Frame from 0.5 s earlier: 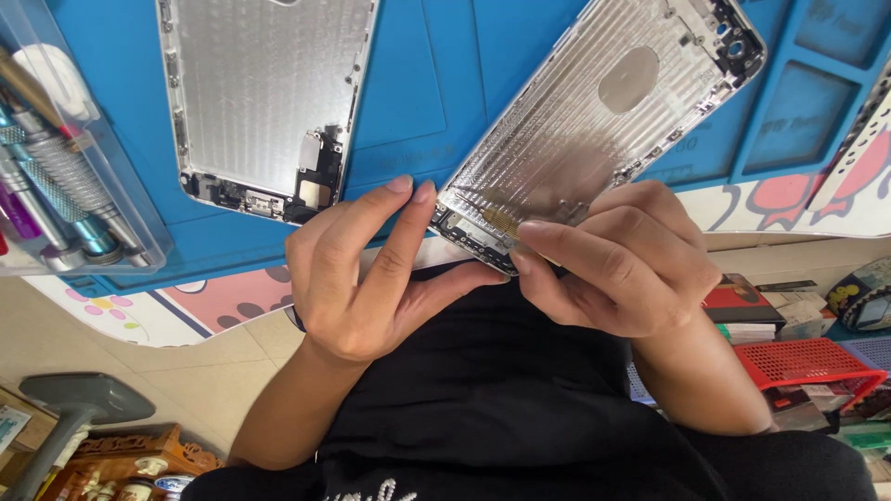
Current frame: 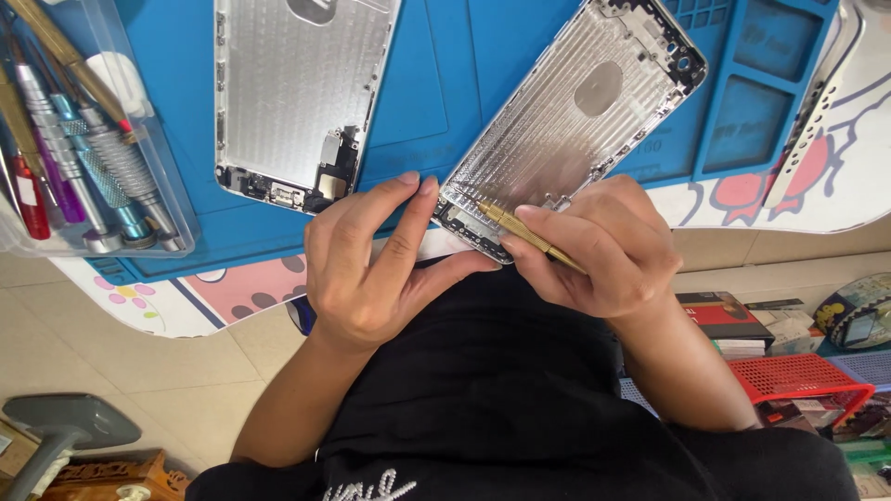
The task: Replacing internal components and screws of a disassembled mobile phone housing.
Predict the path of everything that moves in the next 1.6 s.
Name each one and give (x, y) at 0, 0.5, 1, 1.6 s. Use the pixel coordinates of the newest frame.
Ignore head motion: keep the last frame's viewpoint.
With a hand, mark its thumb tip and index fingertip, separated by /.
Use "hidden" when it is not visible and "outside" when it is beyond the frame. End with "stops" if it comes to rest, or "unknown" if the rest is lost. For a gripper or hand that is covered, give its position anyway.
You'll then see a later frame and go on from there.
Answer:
brass-handled precision tool: (529, 234) (523, 244) (521, 254) (603, 307)
left hand: (492, 258)/(430, 187) (485, 270)/(421, 199) (480, 281)/(416, 210) (453, 344)/(378, 270)
right hand: (505, 224)/(526, 211) (501, 231)/(522, 230) (501, 240)/(526, 248) (565, 274)/(600, 285)

